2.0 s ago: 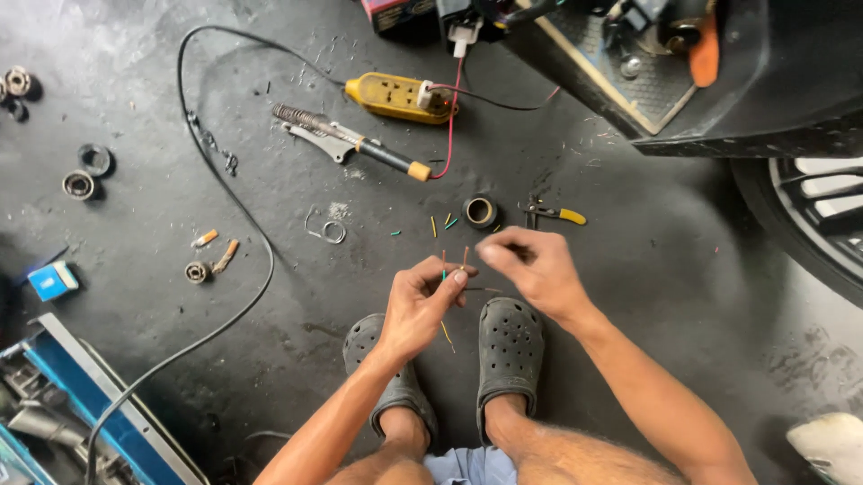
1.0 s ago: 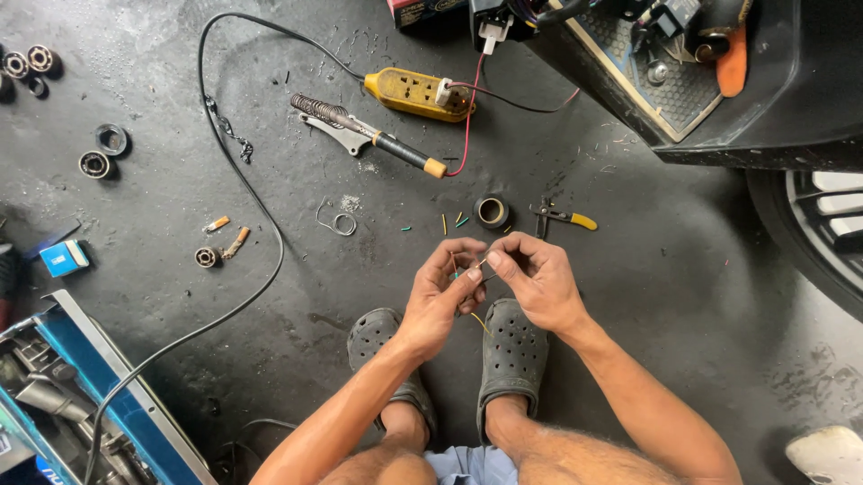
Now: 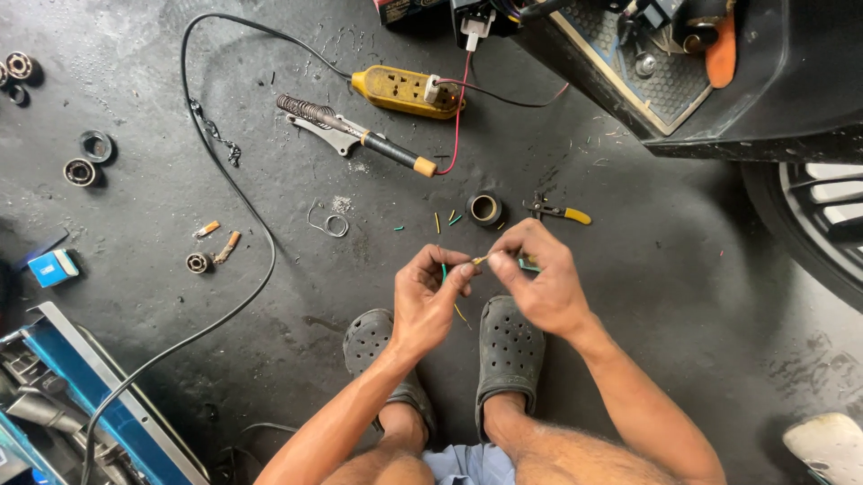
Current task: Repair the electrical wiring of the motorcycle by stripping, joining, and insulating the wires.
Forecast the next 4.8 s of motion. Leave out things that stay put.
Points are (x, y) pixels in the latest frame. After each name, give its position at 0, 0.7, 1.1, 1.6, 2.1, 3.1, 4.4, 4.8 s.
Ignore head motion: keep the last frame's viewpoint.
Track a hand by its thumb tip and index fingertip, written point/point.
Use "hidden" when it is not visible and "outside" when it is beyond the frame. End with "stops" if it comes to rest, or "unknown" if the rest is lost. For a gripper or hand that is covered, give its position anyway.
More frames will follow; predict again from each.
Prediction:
wire bundle with red connector: (461, 271) (439, 273) (448, 282) (457, 290) stops
teal-handled cutting pliers: (530, 265) (520, 271) (533, 274) (518, 273) (523, 274) (528, 277) (507, 282) (511, 281)
left hand: (471, 265)/(468, 259) (448, 259)/(447, 255) (462, 272)/(460, 268) (472, 282)/(469, 277) (476, 283)/(472, 278) (476, 287)/(473, 282) (466, 274)/(467, 270) (465, 274)/(464, 269)
right hand: (493, 252)/(490, 257) (536, 297)/(540, 280) (524, 292)/(531, 292) (523, 282)/(510, 265) (523, 277)/(517, 265) (529, 269)/(534, 272) (514, 284)/(513, 291) (516, 276)/(526, 284)

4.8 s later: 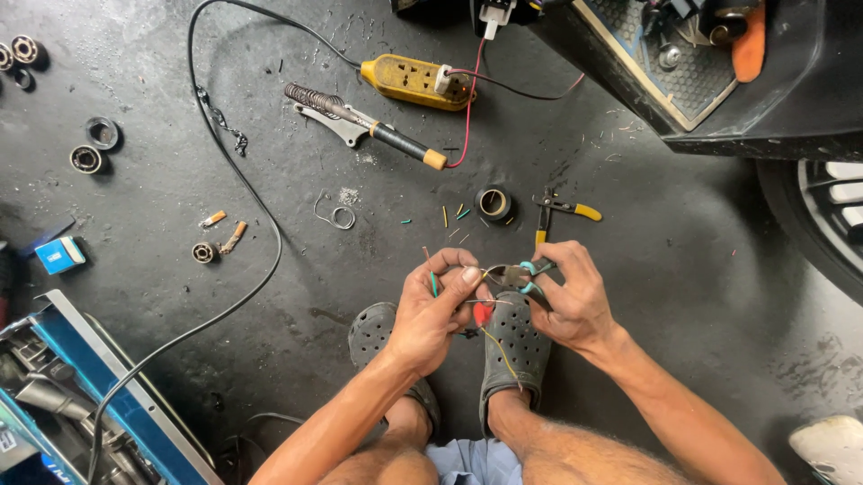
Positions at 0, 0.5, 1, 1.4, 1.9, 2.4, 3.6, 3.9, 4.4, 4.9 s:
wire bundle with red connector: (467, 291) (456, 283) (461, 291) (447, 290) (457, 292) (461, 294) (464, 297) (463, 301) (459, 297) (464, 301)
teal-handled cutting pliers: (525, 278) (541, 264) (561, 259) stops
left hand: (475, 269)/(474, 264) (467, 259)/(469, 254) (468, 266)/(480, 252) (483, 300)/(495, 297) (480, 294)/(485, 289) (485, 294)/(493, 290) (490, 298)/(496, 294) (492, 302)/(498, 299) (486, 296)/(494, 292) (492, 303)/(498, 300)
right hand: (526, 272)/(535, 280) (536, 295)/(546, 271) (486, 283)/(480, 279) (498, 285)/(510, 298) (494, 282)/(494, 291) (498, 291)/(495, 289) (501, 298)/(503, 296) (509, 295)/(514, 314) (512, 294)/(505, 302) (507, 297)/(512, 309)

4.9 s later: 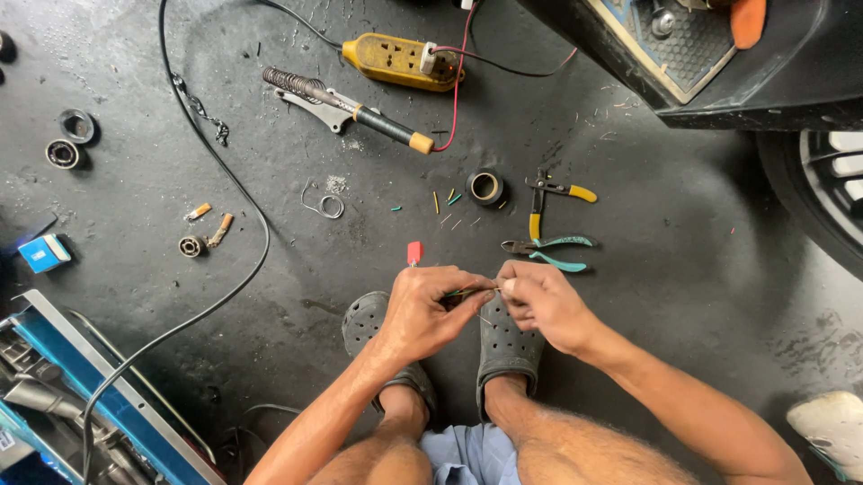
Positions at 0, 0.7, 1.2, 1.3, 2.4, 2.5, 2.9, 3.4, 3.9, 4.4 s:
wire bundle with red connector: (458, 292) (454, 285) (453, 281) (453, 280) (474, 276) (475, 275) (476, 273) (472, 276) (475, 270) (451, 264)
left hand: (486, 294)/(492, 290) (480, 287)/(486, 281) (477, 283)/(475, 275) (475, 279)/(477, 274) (473, 271)/(485, 263) (475, 272)/(487, 265) (474, 268)/(484, 260) (471, 267)/(480, 242) (478, 266)/(479, 256) (453, 257)/(451, 251)
right hand: (503, 287)/(508, 298) (505, 280)/(500, 293) (510, 268)/(515, 279) (512, 265)/(514, 276) (487, 247)/(483, 256) (487, 246)/(484, 255) (490, 246)/(489, 251) (490, 262)/(492, 262) (502, 258)/(502, 263) (539, 262)/(546, 243)

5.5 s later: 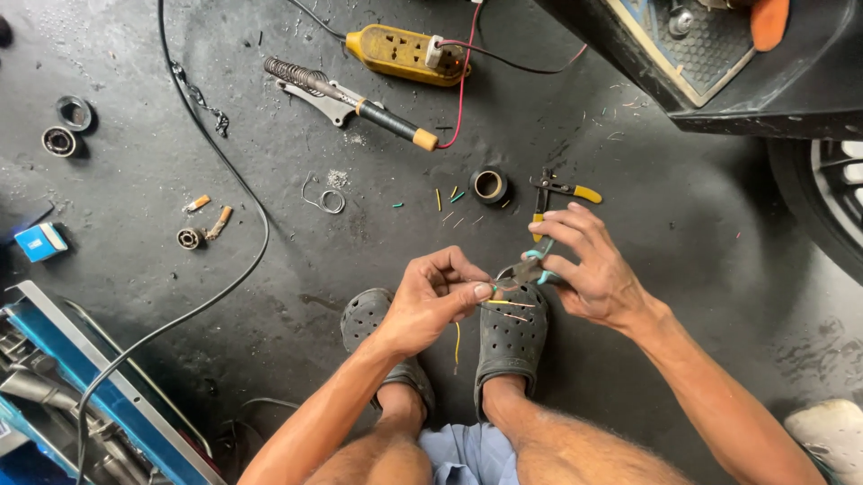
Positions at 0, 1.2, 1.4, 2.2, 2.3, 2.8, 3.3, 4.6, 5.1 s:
wire bundle with red connector: (479, 296) (475, 278) (465, 276) (455, 287) (439, 284) (435, 282) (437, 281) (450, 292) (450, 293)
teal-handled cutting pliers: (533, 268) (529, 251) (539, 251) stops
left hand: (489, 289)/(486, 282) (481, 271)/(478, 260) (472, 268)/(460, 253) (482, 293)/(486, 274) (484, 291)/(488, 291) (480, 278)/(480, 279) (482, 287)/(483, 284) stops
right hand: (543, 266)/(540, 263) (531, 273)/(525, 273) (555, 286)/(553, 264) (495, 282)/(513, 298) (501, 281)/(512, 293) (490, 289)/(487, 272) (495, 280)/(505, 295) (485, 297)/(491, 287) (493, 292)/(495, 276)

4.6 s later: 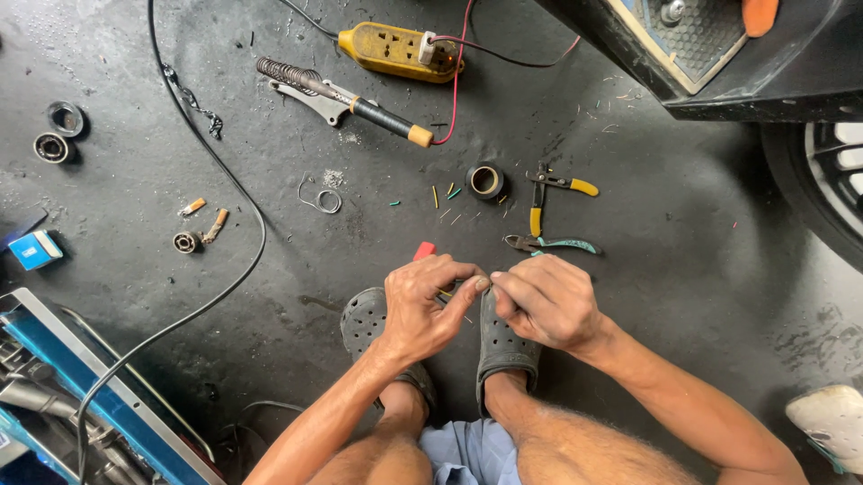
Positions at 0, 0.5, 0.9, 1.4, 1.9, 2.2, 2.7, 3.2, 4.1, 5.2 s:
wire bundle with red connector: (452, 287) (452, 288) (443, 284) (444, 283) (455, 276) (459, 255) (465, 252) (469, 254) (449, 257) (408, 272)
left hand: (485, 279)/(482, 281) (486, 281)/(483, 284) (492, 294)/(488, 292) (491, 296)/(487, 293) (487, 284)/(488, 274) (455, 262)/(472, 240) (477, 263)/(469, 234) (478, 262)/(470, 244) (452, 268)/(456, 254) (416, 263)/(406, 255)
right hand: (487, 290)/(493, 281) (495, 286)/(496, 269) (501, 282)/(506, 300) (500, 287)/(506, 296) (503, 269)/(510, 287) (513, 218)/(503, 233) (481, 239)/(473, 229) (498, 226)/(492, 211) (544, 194)/(547, 210) outside

